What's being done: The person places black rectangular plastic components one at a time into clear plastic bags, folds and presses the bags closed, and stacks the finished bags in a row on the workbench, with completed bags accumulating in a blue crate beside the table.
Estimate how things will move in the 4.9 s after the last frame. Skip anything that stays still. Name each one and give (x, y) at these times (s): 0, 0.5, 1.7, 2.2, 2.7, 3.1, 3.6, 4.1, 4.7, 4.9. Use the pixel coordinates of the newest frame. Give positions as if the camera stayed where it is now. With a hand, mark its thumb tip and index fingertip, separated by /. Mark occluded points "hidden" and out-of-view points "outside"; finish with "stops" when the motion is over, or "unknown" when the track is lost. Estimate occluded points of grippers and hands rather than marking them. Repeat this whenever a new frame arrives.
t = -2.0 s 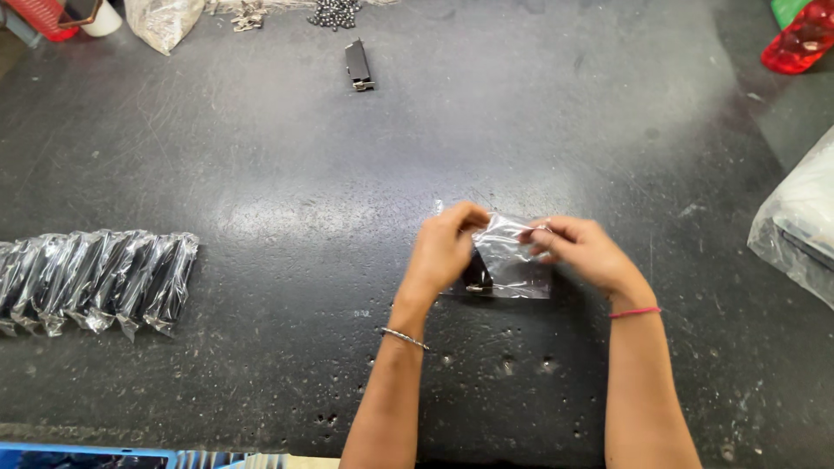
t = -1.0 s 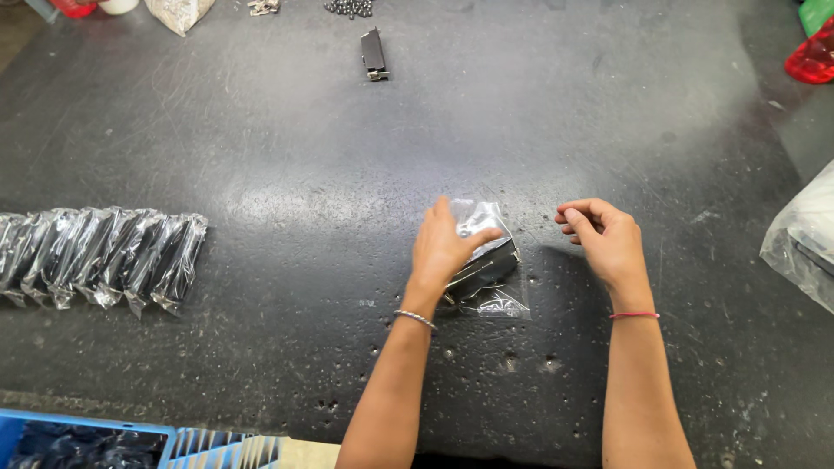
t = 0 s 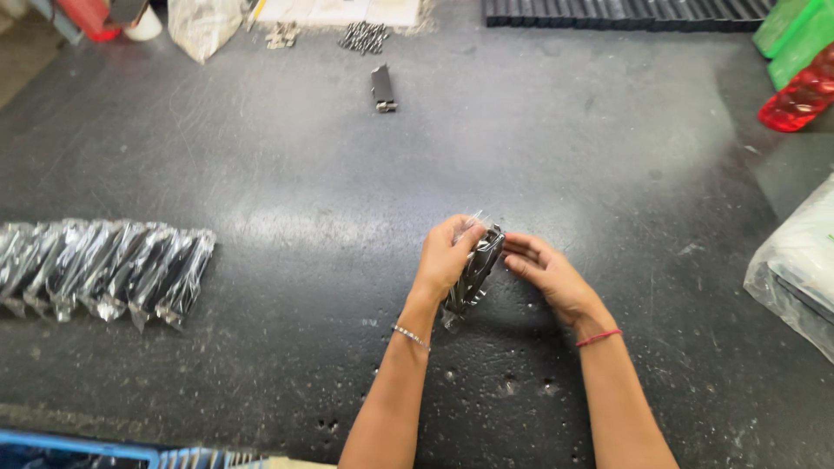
black plastic component in a clear bag: (474, 270) (499, 251) (482, 278) (488, 269) (486, 281) (478, 268) (493, 264) stops
left hand: (480, 228)/(483, 232) (439, 202)/(420, 190) (489, 236)/(482, 216) (489, 237)/(470, 181) (497, 242)/(458, 186) (496, 240)/(495, 220) (502, 249)/(506, 232) (498, 255)/(498, 226) (497, 259)/(514, 236) (496, 259)/(514, 240)
right hand: (509, 260)/(503, 238) (524, 241)/(519, 232) (502, 256)/(494, 244) (510, 255)/(501, 235) (507, 262)/(491, 246) (496, 261)/(497, 244) (524, 252)/(517, 229) (521, 253)/(509, 231) (515, 243)/(502, 244) (515, 241)/(500, 243)

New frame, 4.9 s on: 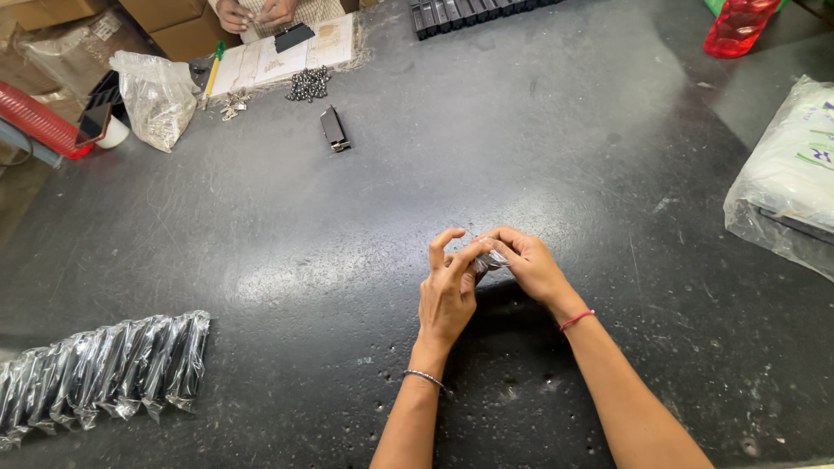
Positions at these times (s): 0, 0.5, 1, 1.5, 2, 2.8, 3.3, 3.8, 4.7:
right hand: (489, 242)/(477, 247) (490, 247)/(475, 248) (499, 259)/(478, 248) (494, 250)/(482, 241) (492, 244)/(482, 244) (498, 248)/(489, 245) (512, 239)/(490, 244) (502, 253)/(486, 241) (492, 247)/(481, 241)

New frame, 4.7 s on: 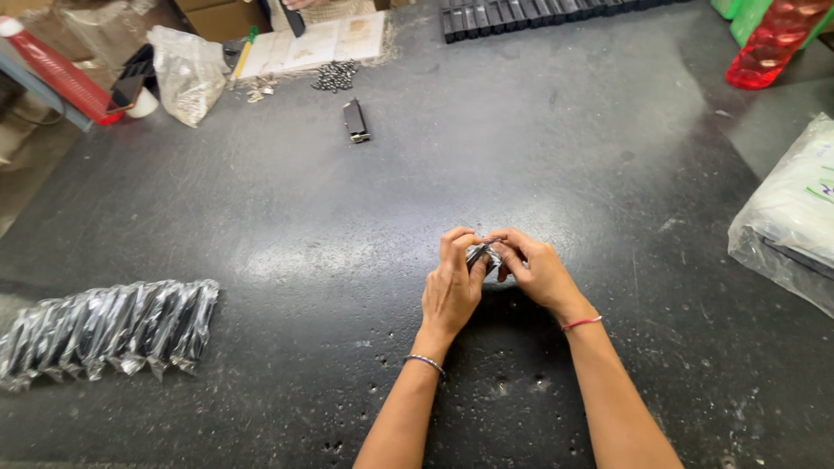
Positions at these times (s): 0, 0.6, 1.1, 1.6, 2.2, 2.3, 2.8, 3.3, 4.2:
black plastic component in a clear bag: (478, 263) (497, 251) (425, 273) (214, 315) (225, 331) (225, 331) (225, 331) hidden hidden
black rectangular plastic component: (356, 121) (356, 121) (356, 121) (356, 121) (356, 121) (356, 121) (356, 117) (406, 158) (463, 265)
left hand: (487, 258)/(476, 238) (505, 248)/(498, 230) (438, 274)/(422, 250) (216, 303)/(207, 290) (408, 202)/(386, 176) (408, 186)/(386, 161) (396, 132)/(365, 115) (423, 192)/(396, 167) (446, 303)/(434, 273)
right hand: (496, 248)/(487, 242) (522, 233)/(510, 224) (509, 236)/(501, 222) (507, 238)/(500, 234) (493, 253)/(494, 249) (490, 254)/(493, 251) (487, 257)/(489, 256) (473, 254)/(472, 255) (587, 250)/(583, 244)

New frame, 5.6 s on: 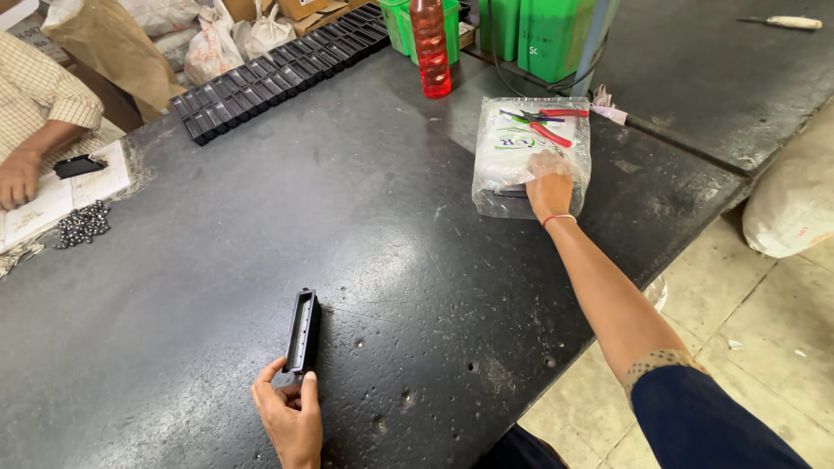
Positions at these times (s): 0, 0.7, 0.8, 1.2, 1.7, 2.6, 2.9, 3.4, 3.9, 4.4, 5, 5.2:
clear plastic bag: hidden hidden hidden hidden hidden (475, 206) (523, 210) (543, 245) (414, 354) (346, 338) (339, 300) (340, 288)
left hand: (311, 375)/(282, 360) (309, 376)/(279, 361) (306, 377)/(277, 362) (411, 341)/(403, 329) (523, 218)/(520, 179) (525, 203)/(520, 176) (529, 217)/(521, 188) (360, 293)/(346, 274) (341, 310)/(331, 286) (291, 308)/(296, 299) (291, 297)/(290, 293) (255, 315)/(254, 313)
right hand: (526, 170)/(527, 163) (526, 170)/(536, 157) (523, 172)/(532, 159) (523, 172)/(522, 164) (524, 172)/(522, 164) (524, 172)/(514, 176) (532, 158)/(528, 162) (493, 183)/(489, 194) (377, 323)/(381, 316) (538, 98)/(538, 87) (346, 325)/(328, 286) (357, 288)/(348, 267)

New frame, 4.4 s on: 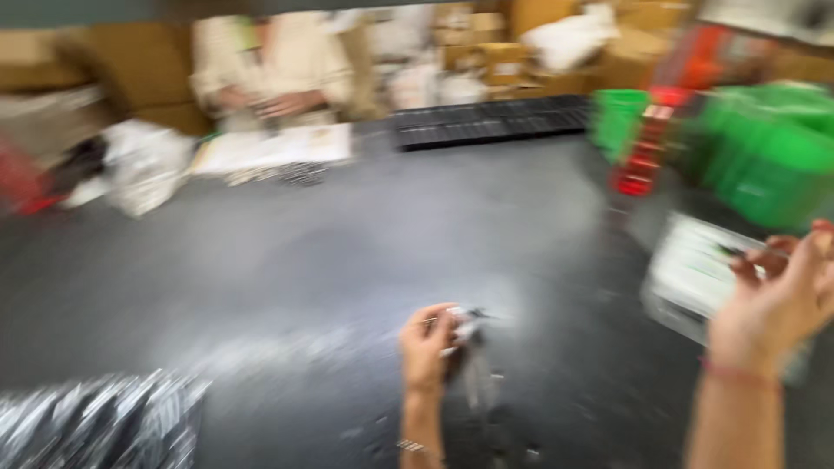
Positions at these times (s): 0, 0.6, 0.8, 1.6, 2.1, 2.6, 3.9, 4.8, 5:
clear plastic bag: (480, 365) (490, 329) (497, 318) (512, 335) (508, 366) (521, 367) (510, 384) (520, 392) (516, 389)
left hand: (446, 313)/(451, 308) (458, 304)/(457, 300) (424, 304)/(424, 302) (481, 314)/(447, 282) (477, 323)/(474, 317) (467, 316)/(465, 315) (456, 311)/(459, 325) (460, 312)/(462, 330) (462, 312)/(461, 332)
right hand: (821, 242)/(811, 230) (485, 354)/(476, 311) (507, 326)/(500, 304) (533, 313)/(525, 311) (508, 331)/(501, 332) (513, 303)/(511, 299) (503, 299)/(502, 315) (501, 300)/(503, 325) (496, 304)/(495, 311)

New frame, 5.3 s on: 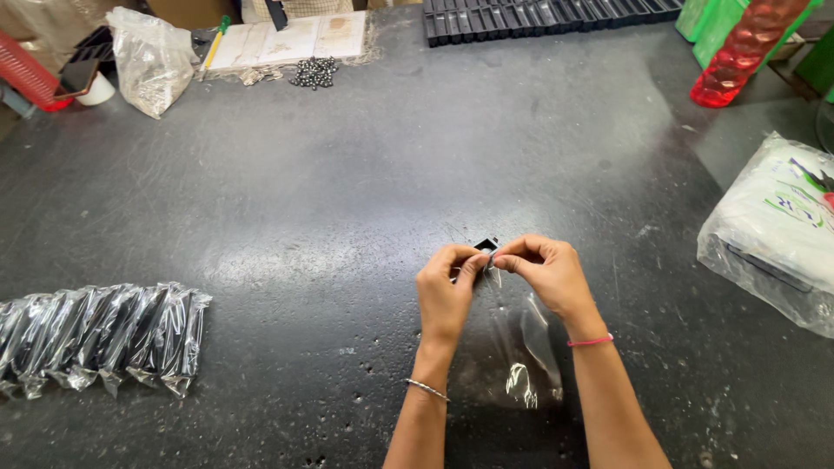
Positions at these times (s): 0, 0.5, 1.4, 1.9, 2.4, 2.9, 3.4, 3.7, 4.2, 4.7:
black rectangular plastic component: (472, 258) (472, 258) (472, 258) (472, 258) (472, 258) (472, 258) (472, 258) (466, 281) (500, 326) (468, 363)
clear plastic bag: (513, 336) (494, 340) (472, 329) (523, 296) (575, 243) (438, 278) (372, 352) (348, 345) (351, 343) (388, 355)
left hand: (478, 256)/(478, 254) (464, 243)/(466, 269) (419, 238)/(416, 267) (512, 277)/(520, 283) (545, 316)/(538, 333) (523, 379)/(510, 322) (388, 375)/(378, 346) (361, 357)/(359, 331) (393, 338)/(387, 322) (445, 361)/(443, 336)
right hand: (498, 260)/(497, 255) (487, 247)/(493, 270) (530, 256)/(518, 275) (531, 295)/(519, 288) (515, 245)/(581, 177) (426, 319)/(441, 246) (404, 400)/(388, 390) (464, 293)/(447, 255) (511, 320)/(499, 300) (496, 344)/(475, 340)

